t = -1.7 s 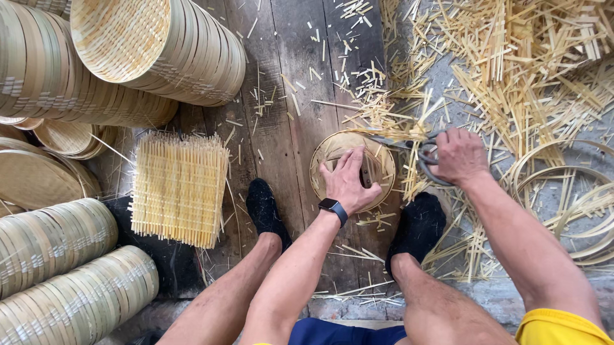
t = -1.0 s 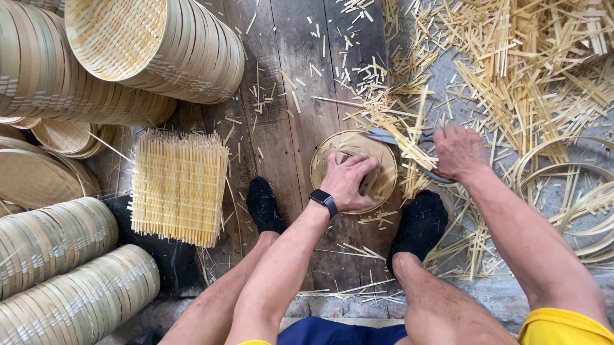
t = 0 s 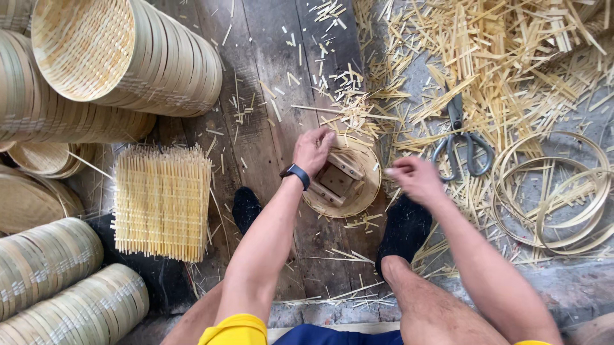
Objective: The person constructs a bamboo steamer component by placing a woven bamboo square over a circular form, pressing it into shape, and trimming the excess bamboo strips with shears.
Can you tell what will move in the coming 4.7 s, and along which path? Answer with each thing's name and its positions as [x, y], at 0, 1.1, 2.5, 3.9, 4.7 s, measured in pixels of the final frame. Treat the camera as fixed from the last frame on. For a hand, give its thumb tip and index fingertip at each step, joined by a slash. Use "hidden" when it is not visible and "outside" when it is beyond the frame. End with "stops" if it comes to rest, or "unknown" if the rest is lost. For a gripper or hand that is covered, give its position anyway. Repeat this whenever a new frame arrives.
round wooden form with handle: [340, 177] [338, 180] [341, 177] [388, 170] [361, 165]
round woven bamboo tray: [340, 178] [338, 181] [332, 185] [303, 178] outside
left hand: [332, 134]/[325, 128] [301, 168]/[299, 168] [336, 212]/[339, 210] [277, 184]/[278, 188] [330, 161]/[334, 158]
right hand: [389, 173]/[396, 167] [375, 179]/[380, 173] [369, 196]/[369, 199] [413, 175]/[394, 163] [394, 164]/[368, 157]

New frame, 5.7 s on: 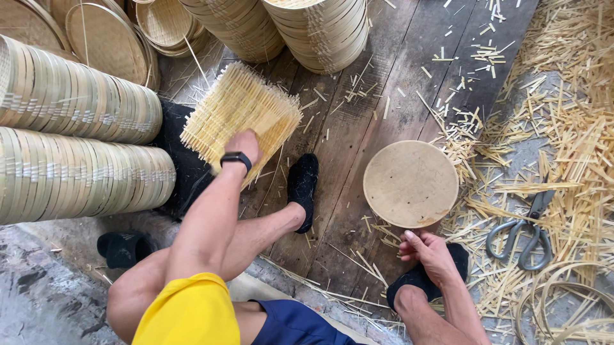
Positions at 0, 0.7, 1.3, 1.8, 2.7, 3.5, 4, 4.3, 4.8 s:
woven bamboo square: [244, 123] [419, 193] [415, 186] [424, 179] [430, 187] stops
thin bamboo hoop: hidden hidden hidden hidden outside outside outside outside [492, 280]
left hand: [253, 141]/[251, 139] [387, 243]/[410, 225] [366, 175]/[362, 166] [387, 215]/[422, 193] [451, 292]/[460, 249] [369, 286]/[393, 258] [373, 299]/[400, 280] [334, 204]/[357, 176] [432, 188]/[451, 193]
right hand: [409, 233]/[403, 241] [450, 211]/[454, 203] [448, 207]/[455, 207] [454, 201]/[461, 205] outside outside outside outside/[592, 344] [533, 269]/[593, 246]

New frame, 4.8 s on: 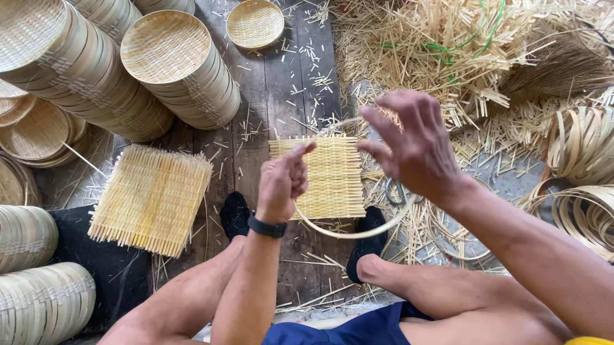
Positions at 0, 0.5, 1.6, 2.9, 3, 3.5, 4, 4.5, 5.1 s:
woven bamboo square: [321, 177] [321, 177] [321, 177] [321, 177] [321, 177] [321, 177] [321, 177] [321, 177] [315, 162]
thin bamboo hoop: [353, 177] [353, 229] [323, 186] [306, 176] [306, 176] [307, 175] [308, 176] [308, 177] [312, 172]
left hand: [299, 148]/[313, 149] [317, 149]/[322, 189] [284, 148]/[291, 159] [270, 179]/[267, 174] [271, 179]/[268, 174] [272, 179]/[267, 177] [273, 181]/[267, 178] [273, 180]/[267, 177] [309, 142]/[310, 139]
right hand: [357, 149]/[366, 120] [336, 185]/[332, 176] [359, 145]/[352, 158] [339, 170]/[341, 161] [339, 171]/[341, 162] [341, 170]/[343, 167] [340, 170]/[345, 165] [342, 172]/[345, 168] [290, 207]/[288, 177]

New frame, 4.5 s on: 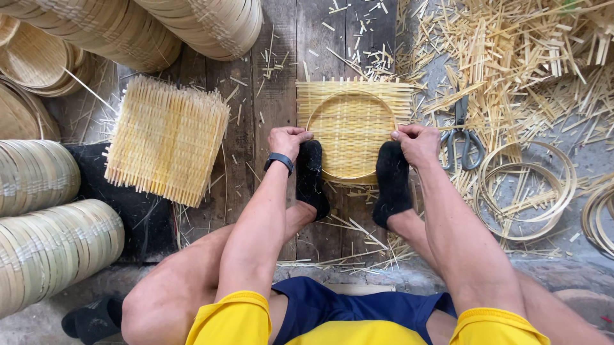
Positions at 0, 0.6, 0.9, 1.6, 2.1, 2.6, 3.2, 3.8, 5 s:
large metal shears: [460, 127] [460, 127] [460, 127] [460, 127] [460, 127] [460, 127] [460, 127] [442, 128] [398, 143]
woven bamboo square: [352, 131] [363, 123] [363, 118] [354, 127] [348, 135] [348, 137] [360, 108] [347, 129] [351, 136]
thin bamboo hoop: [351, 136] [358, 132] [358, 129] [353, 131] [347, 136] [348, 139] [358, 109] hidden hidden
left hand: [309, 136]/[303, 131] [360, 93]/[361, 88] [359, 86]/[357, 86] [359, 81]/[356, 85] [354, 87]/[351, 94] [340, 87]/[330, 110] [360, 101]/[332, 89] [341, 156]/[324, 133] [370, 149]/[347, 111]
right hand: [394, 134]/[399, 129] [326, 171]/[327, 136] [328, 168]/[328, 134] [366, 87]/[363, 85] [375, 94]/[373, 113] [376, 94]/[377, 119] [553, 89]/[564, 91] [427, 160]/[446, 150] [399, 162]/[421, 151]

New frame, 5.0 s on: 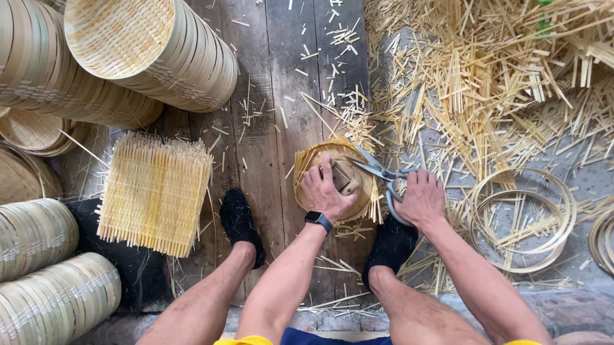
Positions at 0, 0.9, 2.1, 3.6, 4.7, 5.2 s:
large metal shears: [388, 176] [389, 164] [399, 166] [377, 160] [387, 165] [385, 165]
round wooden form with handle: [335, 180] [343, 184] [346, 187] [338, 187] [338, 185] [333, 184]
woven bamboo square: [333, 178] [342, 184] [344, 187] [337, 187] stops
left hand: [357, 188]/[328, 153] [358, 199]/[347, 157] [351, 212]/[355, 160] [344, 214]/[359, 185] [350, 205]/[339, 156] [358, 187]/[328, 157]
right hand: [392, 194]/[415, 181] [400, 171]/[417, 163] [416, 174]/[427, 169] [384, 171]/[406, 161] [408, 166]/[414, 167] [403, 168]/[412, 167]

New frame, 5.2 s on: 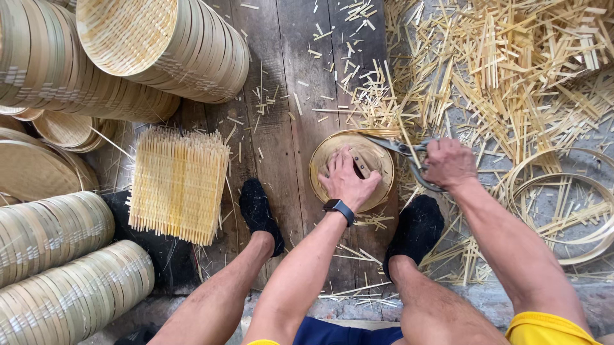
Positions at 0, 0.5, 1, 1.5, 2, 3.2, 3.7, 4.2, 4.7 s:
large metal shears: [407, 150] [410, 153] [418, 146] [447, 158] [421, 162] [452, 141] stops
round wooden form with handle: [351, 172] [351, 174] [352, 175] [352, 174] [353, 181] [358, 184] stops
woven bamboo square: [351, 172] [351, 174] [352, 175] [352, 174] [353, 181] [358, 184] stops
left hand: [376, 174]/[345, 145] [373, 186]/[358, 150] [368, 197]/[368, 157] [372, 194]/[344, 150] [347, 207]/[375, 182] [352, 153]/[353, 137] [382, 155]/[375, 149] [356, 131]/[360, 142] [327, 171]/[322, 168]
right hand: [428, 153]/[438, 152] [425, 156]/[437, 150] [433, 154]/[446, 155] [435, 174]/[451, 181] [424, 179]/[447, 165] [454, 169]/[481, 149] [397, 183]/[404, 182] [396, 180]/[403, 179] [394, 182]/[403, 176]

